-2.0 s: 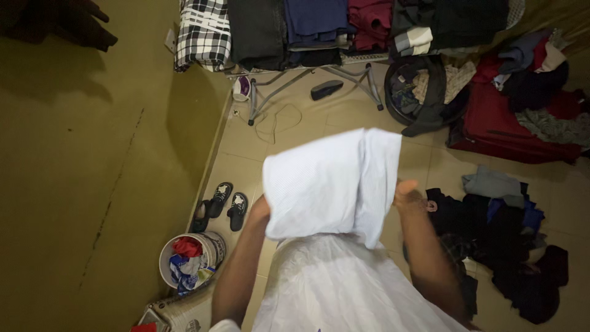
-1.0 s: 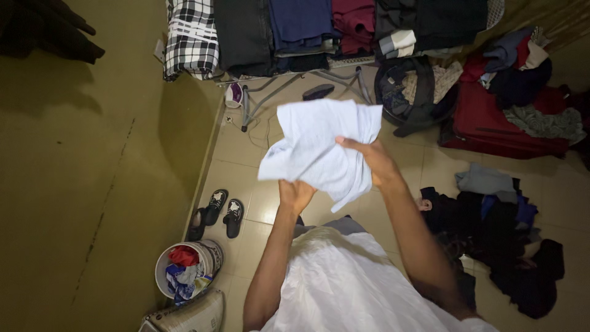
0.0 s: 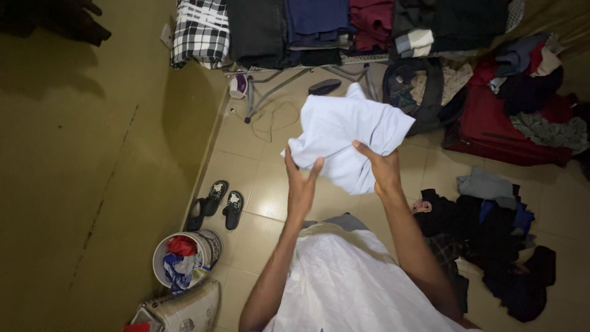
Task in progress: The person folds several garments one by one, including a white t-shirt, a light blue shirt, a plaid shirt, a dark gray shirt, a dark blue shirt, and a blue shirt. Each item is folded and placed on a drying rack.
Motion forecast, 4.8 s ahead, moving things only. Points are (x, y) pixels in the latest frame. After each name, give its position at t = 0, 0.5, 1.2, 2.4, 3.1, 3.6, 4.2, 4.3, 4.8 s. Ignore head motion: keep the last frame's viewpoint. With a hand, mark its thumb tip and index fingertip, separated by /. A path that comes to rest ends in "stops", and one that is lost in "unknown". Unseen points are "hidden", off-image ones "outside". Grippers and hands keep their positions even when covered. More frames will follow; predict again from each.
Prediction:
pale blue-white shirt: (348, 138) (320, 148) (307, 100) (255, 43) (266, 45) (264, 57) (247, 38) (250, 35) (311, 41)
left hand: (320, 160)/(289, 146) (285, 146)/(282, 140) (269, 78)/(258, 76) (224, 13)/outside outside (232, 48)/(233, 57) (192, 6)/(187, 3) outside (400, 65)/(418, 52)
right hand: (354, 147)/(363, 130) (330, 138)/(328, 126) (316, 68)/(309, 72) outside outside (233, 7)/outside (238, 0)/outside outside (423, 89)/(439, 84)

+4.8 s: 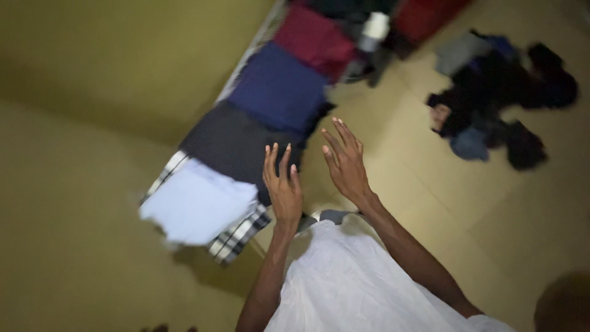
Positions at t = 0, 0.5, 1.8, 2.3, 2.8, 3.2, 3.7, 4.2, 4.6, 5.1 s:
light gray-blue garment: (459, 53) (459, 53) (459, 53) (459, 53) (459, 53) (459, 53) (485, 47) (496, 70) (518, 97) (496, 83)
left hand: (293, 165)/(288, 145) (494, 180)/(511, 160) outside outside (492, 52)/(488, 49) (484, 54)/(482, 51) (527, 8)/outside (565, 17)/(558, 9) outside outside/(579, 93)
right hand: (325, 148)/(325, 130) (526, 184)/(537, 166) outside outside (495, 54)/(494, 55) (489, 45)/(489, 48) outside/(559, 5) outside outside outside

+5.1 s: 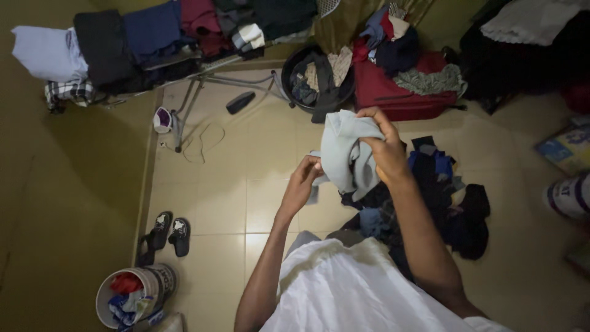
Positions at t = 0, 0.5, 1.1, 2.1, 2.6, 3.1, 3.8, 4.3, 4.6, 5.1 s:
light gray-blue garment: (348, 152) (326, 181) (326, 173) (244, 192) (248, 187) (266, 194) (261, 172) (264, 171) (258, 177) (253, 168)
left hand: (318, 164)/(321, 160) (300, 172)/(300, 170) (232, 207)/(229, 202) (230, 170)/(237, 168) (227, 186)/(199, 170) (235, 181)/(236, 172) (207, 181)/(206, 172) (208, 181)/(205, 167) (206, 184)/(203, 163) (205, 181)/(186, 145)
right hand: (357, 134)/(356, 120) (342, 157)/(332, 134) (407, 119)/(411, 109) (238, 172)/(239, 167) (258, 175)/(250, 168) (278, 165)/(270, 159) (290, 143)/(289, 136) (297, 131)/(291, 125) (292, 130)/(290, 122) (288, 126)/(290, 120)

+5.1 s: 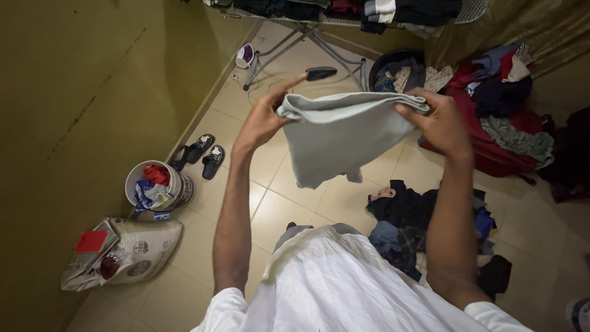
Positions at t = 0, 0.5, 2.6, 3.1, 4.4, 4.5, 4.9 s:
light gray-blue garment: (345, 134) (356, 140) (400, 134) (368, 152) (353, 199) (357, 195) (375, 169)
left hand: (304, 124)/(302, 83) (314, 103)/(313, 92) (354, 174)/(366, 156) (375, 149)/(376, 129) (349, 164)/(361, 174) (346, 166)/(358, 177) (358, 138)/(366, 151)
right hand: (398, 110)/(400, 106) (403, 104)/(403, 104) (459, 34)/(475, 11) (372, 162)/(375, 139) (373, 200)/(367, 177) (378, 185)/(373, 170) (393, 171)/(396, 160)

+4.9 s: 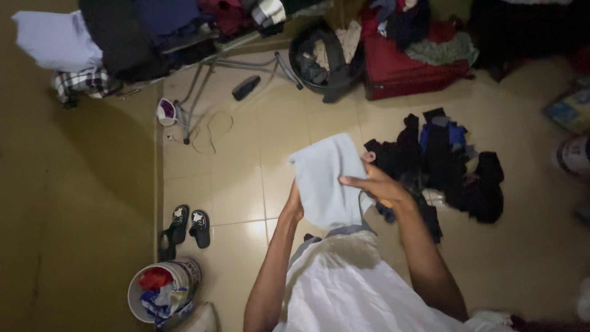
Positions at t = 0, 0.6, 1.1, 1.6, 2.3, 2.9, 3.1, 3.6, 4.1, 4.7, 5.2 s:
light gray-blue garment: (330, 181) (368, 85) outside outside outside outside outside outside hidden hidden hidden
left hand: (298, 165)/(314, 165) (351, 60)/(330, 62) outside outside outside outside outside (495, 101)/(528, 89) (525, 150)/(564, 144) (552, 193)/(588, 188) (481, 187)/(496, 175)
right hand: (344, 181)/(342, 164) (384, 88)/(386, 67) outside outside outside outside outside (504, 126)/(530, 122) (520, 174)/(559, 175) (563, 223)/outside (512, 207)/(522, 193)

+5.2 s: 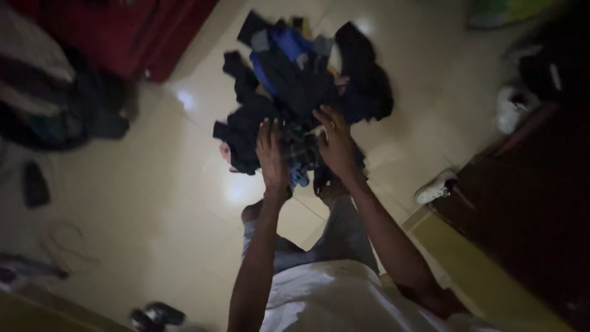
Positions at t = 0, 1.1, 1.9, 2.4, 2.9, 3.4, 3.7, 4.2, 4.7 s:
dark gray plaid shirt: (300, 149) (274, 153) (198, 330) outside outside outside outside outside outside
left hand: (278, 148)/(276, 123) (294, 169)/(275, 148) outside/(81, 311) outside outside outside outside outside outside
right hand: (322, 135)/(316, 114) (313, 194)/(308, 189) (192, 292)/(196, 272) outside outside outside outside outside outside

